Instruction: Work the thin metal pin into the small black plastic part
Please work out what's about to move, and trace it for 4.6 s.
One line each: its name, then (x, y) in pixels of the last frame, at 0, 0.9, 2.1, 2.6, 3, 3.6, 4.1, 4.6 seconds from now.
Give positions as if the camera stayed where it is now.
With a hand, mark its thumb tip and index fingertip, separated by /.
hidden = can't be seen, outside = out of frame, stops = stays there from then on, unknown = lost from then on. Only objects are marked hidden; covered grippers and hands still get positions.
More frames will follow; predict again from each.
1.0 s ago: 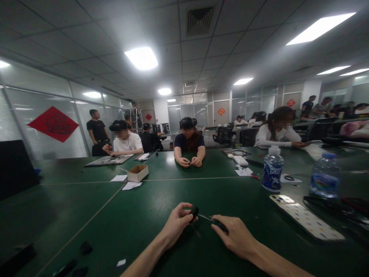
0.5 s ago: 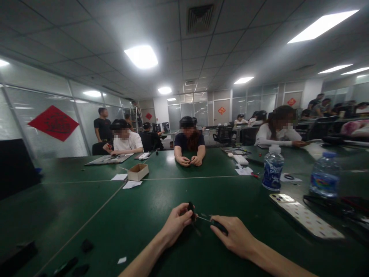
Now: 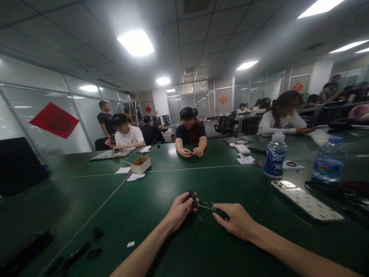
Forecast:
left hand: (194, 197)/(197, 194) (197, 199)/(201, 199) (200, 201)/(202, 205) (200, 201)/(202, 204) (200, 202)/(201, 204) (197, 199)/(199, 201) (198, 200)/(199, 200) (191, 193)/(196, 197)
right hand: (215, 213)/(212, 213) (215, 212)/(211, 208) (216, 214)/(211, 209) (214, 216)/(210, 214) (216, 214)/(211, 211) (215, 212)/(212, 210) (215, 204)/(213, 206) (214, 210)/(211, 208)

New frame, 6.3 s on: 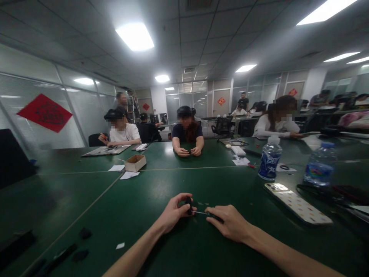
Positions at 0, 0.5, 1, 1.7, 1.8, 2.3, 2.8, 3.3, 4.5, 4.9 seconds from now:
black-handled thin metal pin tool: (209, 215) (207, 214) (209, 214) (208, 213) (208, 213) (208, 212) (208, 210) (215, 196) (206, 212) (210, 211)
left hand: (193, 205)/(193, 196) (191, 203)/(191, 195) (192, 205)/(192, 197) (191, 202)/(191, 195) (191, 201)/(191, 194) (191, 202)/(191, 194) (191, 201)/(189, 195) (197, 212)/(196, 203) (192, 201)/(192, 195) (191, 202)/(191, 194)
right hand: (209, 219)/(205, 216) (208, 218)/(205, 213) (209, 218)/(205, 213) (208, 217)/(205, 215) (208, 217)/(205, 215) (209, 216)/(205, 212) (208, 214)/(205, 210) (213, 200)/(210, 200) (208, 217)/(206, 215) (209, 216)/(207, 216)

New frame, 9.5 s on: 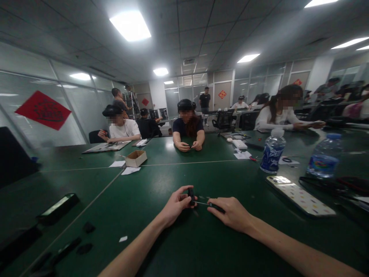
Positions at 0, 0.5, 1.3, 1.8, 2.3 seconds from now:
left hand: (193, 197)/(193, 186) (194, 197)/(196, 197) stops

